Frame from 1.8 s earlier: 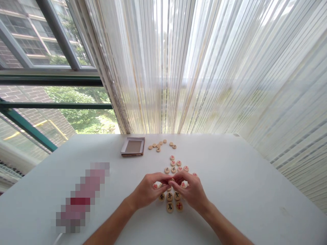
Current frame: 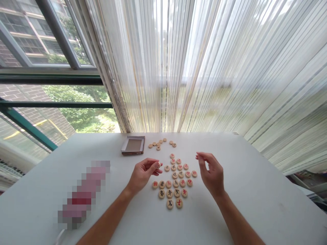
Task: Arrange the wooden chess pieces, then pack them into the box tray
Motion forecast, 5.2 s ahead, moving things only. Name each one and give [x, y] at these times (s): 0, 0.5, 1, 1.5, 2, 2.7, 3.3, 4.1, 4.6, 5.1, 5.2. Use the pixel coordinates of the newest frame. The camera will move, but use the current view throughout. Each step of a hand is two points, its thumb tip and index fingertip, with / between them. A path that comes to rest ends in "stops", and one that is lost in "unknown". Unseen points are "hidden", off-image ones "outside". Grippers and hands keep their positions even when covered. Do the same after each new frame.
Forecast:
round wooden chess piece with black character: [159, 164] [162, 165] [171, 177] [159, 167] [161, 160] [166, 159] stops
left hand: [159, 164]/[159, 162] [162, 169]/[163, 161] [172, 184]/[174, 174] [161, 169]/[160, 164] [165, 162]/[162, 160] [168, 158]/[167, 158] [169, 163]/[168, 158] [169, 170]/[169, 161] [167, 161]/[167, 159] [167, 160]/[168, 158] [165, 158]/[167, 157]
right hand: [200, 158]/[197, 154] [196, 160]/[193, 156] [171, 178]/[173, 178] [182, 167]/[180, 166] [196, 154]/[194, 155] stops

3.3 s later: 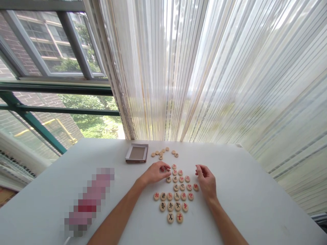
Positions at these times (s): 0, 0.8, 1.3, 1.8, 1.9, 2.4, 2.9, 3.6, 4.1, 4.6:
round wooden chess piece with black character: [161, 152] [161, 152] [161, 152] [161, 152] [161, 152] [161, 152] [161, 152] [170, 160] [174, 186] [171, 184]
left hand: [171, 174]/[170, 169] [171, 182]/[171, 172] [169, 172]/[170, 169] [169, 172]/[170, 169] [167, 169]/[169, 168] [159, 166]/[165, 160] [163, 158]/[167, 155] [172, 164]/[173, 158] [173, 187]/[175, 181] [171, 189]/[173, 182]
right hand: [198, 166]/[196, 168] [197, 167]/[195, 168] [197, 167]/[195, 168] [197, 166]/[195, 168] [197, 166]/[195, 168] [197, 167]/[195, 168] [198, 167]/[195, 168] [193, 172]/[190, 168] [175, 190]/[174, 182] [175, 190]/[172, 183]

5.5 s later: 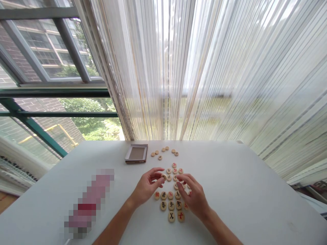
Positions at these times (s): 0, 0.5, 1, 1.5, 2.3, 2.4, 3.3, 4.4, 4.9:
round wooden chess piece with black character: [163, 178] [171, 184] [171, 186] [173, 187] [169, 183] [170, 184] [169, 187] [165, 178] [171, 192]
left hand: [165, 178]/[165, 171] [171, 188]/[172, 179] [171, 190]/[173, 182] [173, 193]/[176, 185] [169, 189]/[171, 181] [169, 190]/[171, 181] [168, 184]/[172, 182] [165, 181]/[166, 173] [174, 196]/[177, 187]
right hand: [180, 183]/[176, 177] [175, 187]/[172, 183] [175, 186]/[172, 182] [173, 188]/[174, 187] [175, 185]/[171, 182] [174, 187]/[171, 182] [171, 192]/[169, 188] [186, 176]/[184, 172] [173, 189]/[175, 191]

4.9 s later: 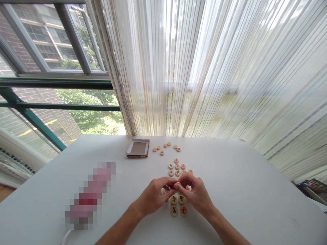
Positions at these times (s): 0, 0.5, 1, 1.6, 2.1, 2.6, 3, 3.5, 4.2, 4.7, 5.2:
round wooden chess piece with black character: [175, 186] [175, 181] [173, 178] [173, 180] [173, 185] [173, 180] [174, 179] [174, 181] [175, 185] [176, 184] [164, 165]
left hand: [177, 190]/[181, 182] [175, 186]/[178, 178] [173, 183]/[174, 174] [174, 184]/[176, 176] [174, 181]/[177, 180] [173, 184]/[178, 175] [175, 185]/[176, 175] [175, 187]/[178, 176] [178, 191]/[180, 183] [176, 189]/[177, 180] [164, 168]/[164, 162]
right hand: [176, 184]/[178, 185] [179, 180]/[176, 181] [179, 182]/[176, 176] [177, 184]/[174, 179] [174, 189]/[173, 184] [177, 185]/[175, 179] [177, 185]/[175, 178] [177, 184]/[176, 180] [176, 185]/[179, 185] [178, 182]/[176, 181] [186, 172]/[184, 174]

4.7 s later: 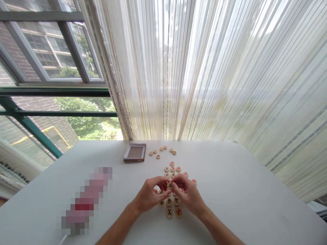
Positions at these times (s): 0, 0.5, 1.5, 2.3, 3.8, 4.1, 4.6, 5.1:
round wooden chess piece with black character: [170, 185] [159, 167] stops
round wooden chess piece with black character: [158, 157] [158, 157] [158, 157] [157, 157] [170, 181] stops
left hand: [171, 191]/[172, 182] [160, 171]/[160, 165] [161, 172]/[161, 167] [156, 160]/[160, 156] [171, 185]/[170, 177] [168, 184]/[170, 177] [169, 186]/[169, 176] [169, 187]/[170, 177]
right hand: [172, 184]/[171, 184] [180, 174]/[178, 176] [183, 171]/[182, 173] [195, 161]/[193, 162] [174, 181]/[173, 180] [173, 183]/[169, 177] [171, 185]/[169, 178] [173, 183]/[170, 179]

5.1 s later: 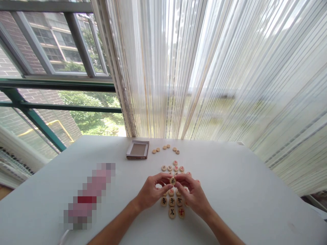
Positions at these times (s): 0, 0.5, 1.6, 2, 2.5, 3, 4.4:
left hand: [173, 186]/[174, 177] [173, 188]/[176, 179] [172, 184]/[174, 176] [174, 185]/[174, 180] [174, 183]/[173, 183] [171, 179]/[174, 177] [174, 187]/[176, 178]
right hand: [177, 183]/[174, 179] [175, 185]/[175, 182] [176, 185]/[174, 179] [175, 187]/[173, 181] [175, 189]/[172, 184] [176, 186]/[173, 180] [179, 181]/[176, 181]

